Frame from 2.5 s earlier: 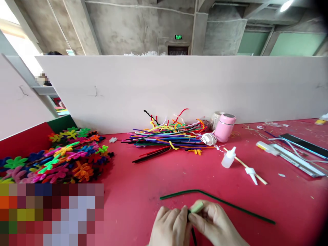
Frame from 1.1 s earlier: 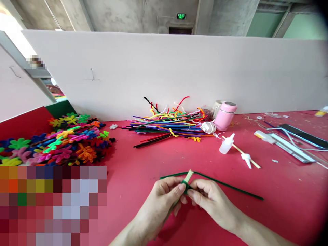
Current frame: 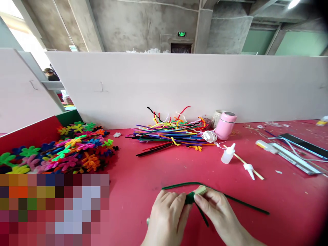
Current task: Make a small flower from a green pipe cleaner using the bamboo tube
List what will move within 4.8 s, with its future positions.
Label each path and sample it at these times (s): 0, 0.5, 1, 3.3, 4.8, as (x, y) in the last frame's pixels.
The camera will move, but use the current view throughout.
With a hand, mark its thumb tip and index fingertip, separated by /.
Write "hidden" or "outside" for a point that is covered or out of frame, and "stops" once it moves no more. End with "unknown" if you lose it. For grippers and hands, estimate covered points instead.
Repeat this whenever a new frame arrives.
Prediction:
bamboo tube: (179, 204) (177, 213) (179, 207) (179, 182) (179, 184)
coiled green pipe cleaner: (190, 198) (192, 206) (188, 202) (182, 180) (180, 185)
left hand: (188, 204)/(191, 204) (192, 208)/(192, 204) (189, 205)/(191, 196) (185, 185)/(188, 183) (179, 190)/(180, 190)
right hand: (195, 195)/(193, 204) (192, 205)/(197, 218) (190, 199)/(192, 208) unknown

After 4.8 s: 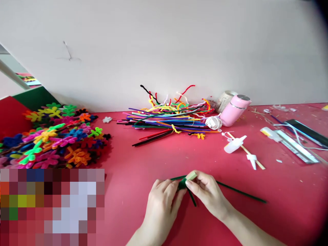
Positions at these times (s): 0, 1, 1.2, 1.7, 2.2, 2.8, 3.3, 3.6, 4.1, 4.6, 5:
bamboo tube: (182, 182) (177, 187) (177, 185) (177, 186) (178, 187) (180, 188) (180, 186) (180, 187) (173, 182) (174, 183) (176, 186)
coiled green pipe cleaner: (183, 184) (182, 183) (180, 184) (180, 185) (180, 187) (181, 188) (180, 186) (181, 187) (176, 180) stops
left hand: (182, 189)/(183, 188) (182, 188)/(183, 184) (182, 186)/(185, 181) (186, 186)/(187, 184) (182, 191)/(186, 185) (183, 195)/(191, 182) (179, 190)/(185, 193) (181, 192)/(186, 193) (178, 183)/(179, 176) (180, 185)/(179, 176) (183, 188)/(182, 175)
right hand: (187, 182)/(188, 188) (185, 184)/(186, 192) (188, 180)/(192, 195) (183, 195)/(181, 203) (183, 194)/(182, 203) (185, 184)/(188, 194) (184, 184)/(187, 197) (184, 185)/(185, 199) (184, 185)/(179, 183) (184, 186)/(181, 183) (188, 181)/(186, 177)

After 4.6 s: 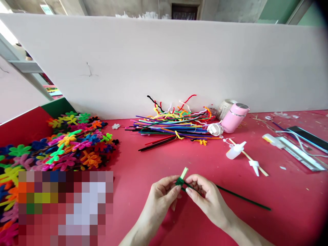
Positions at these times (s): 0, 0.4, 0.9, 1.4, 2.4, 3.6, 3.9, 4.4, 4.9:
bamboo tube: (178, 184) (181, 187) (182, 191) stops
coiled green pipe cleaner: (180, 182) (182, 183) (186, 187) stops
left hand: (183, 186)/(183, 178) (186, 189)/(186, 178) (186, 195)/(187, 181) (187, 194)/(191, 191) (187, 193)/(188, 197) (182, 197)/(185, 199) (181, 198)/(187, 200) (182, 197)/(186, 199) (182, 194)/(185, 200)
right hand: (188, 188)/(184, 185) (191, 184)/(189, 180) (192, 183)/(193, 172) (193, 183)/(194, 174) (192, 186)/(194, 176) (192, 186)/(194, 175) (192, 185)/(193, 175) (192, 186)/(193, 175) (192, 188)/(193, 177)

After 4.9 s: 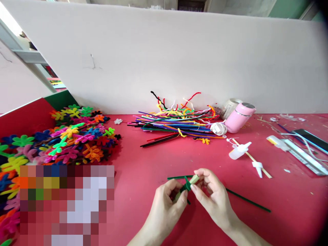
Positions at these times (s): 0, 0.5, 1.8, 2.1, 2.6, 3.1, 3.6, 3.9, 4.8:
bamboo tube: (183, 190) (184, 190) (181, 186) (179, 187) (175, 190) (182, 186) (182, 185) (182, 188) (178, 185)
coiled green pipe cleaner: (187, 187) (187, 186) (185, 182) (184, 181) (187, 183) (184, 181) (184, 180) (186, 183) (187, 181)
left hand: (184, 192)/(186, 197) (184, 193)/(186, 197) (189, 186)/(190, 178) (184, 187)/(187, 178) (181, 190)/(188, 178) (189, 185)/(189, 178) (187, 184)/(189, 175) (185, 190)/(188, 175) (176, 188)/(184, 174)
right hand: (194, 186)/(196, 175) (194, 185)/(196, 174) (192, 187)/(190, 192) (194, 184)/(195, 194) (193, 185)/(194, 195) (194, 182)/(194, 192) (191, 190)/(193, 167) (189, 191)/(190, 167) (195, 184)/(190, 176)

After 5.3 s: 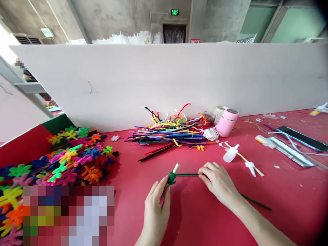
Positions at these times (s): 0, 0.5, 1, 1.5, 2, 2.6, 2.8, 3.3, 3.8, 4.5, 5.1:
bamboo tube: (168, 184) (178, 188) (181, 195) (177, 187) (169, 163) (168, 166) stops
coiled green pipe cleaner: (172, 178) (182, 184) (186, 196) (199, 182) (198, 183) (190, 199) (187, 201) (180, 204) (174, 197) (175, 199) (173, 196)
long bent green pipe cleaner: (220, 183) (227, 173) stops
left hand: (169, 189)/(171, 178) (175, 194)/(179, 187) (178, 200)/(181, 192) (169, 193)/(173, 187) (164, 167)/(169, 167) (185, 199)/(187, 198) (182, 204)/(183, 201) (179, 205)/(178, 205) (170, 202)/(171, 199) (173, 207)/(175, 196) (173, 200)/(171, 198)
right hand: (201, 173)/(200, 177) (201, 171)/(196, 160) (186, 196)/(185, 196) (199, 184)/(193, 182) (196, 185)/(191, 181) (185, 205)/(177, 191) (184, 209)/(174, 179) (176, 209)/(171, 178) (178, 195)/(178, 198) (179, 199)/(176, 196) (177, 206)/(176, 180)

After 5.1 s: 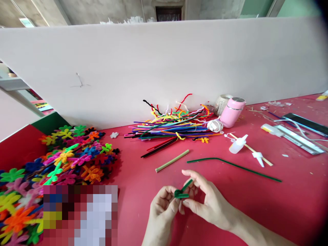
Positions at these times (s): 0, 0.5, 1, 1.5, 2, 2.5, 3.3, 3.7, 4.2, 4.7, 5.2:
coiled green pipe cleaner: (180, 193) (183, 196) (185, 201) (183, 197) (182, 196) (184, 196) (185, 198) (181, 193) (180, 195) (183, 199) (188, 203)
left hand: (181, 198)/(178, 195) (182, 199)/(180, 195) (184, 205)/(184, 201) (182, 203)/(182, 201) (183, 200)/(184, 197) (177, 203)/(183, 198) (181, 205)/(186, 200) (181, 197)/(181, 196) (181, 198)/(180, 197) (183, 201)/(184, 200) (181, 209)/(190, 201)
right hand: (185, 203)/(183, 176) (186, 200)/(186, 199) (190, 201)/(190, 206) (188, 201)/(187, 203) (188, 196)/(188, 199) (188, 192)/(186, 194) (192, 191)/(186, 190) (189, 190)/(185, 190) (187, 192)/(182, 195) (190, 195)/(191, 203) (191, 195)/(193, 199)

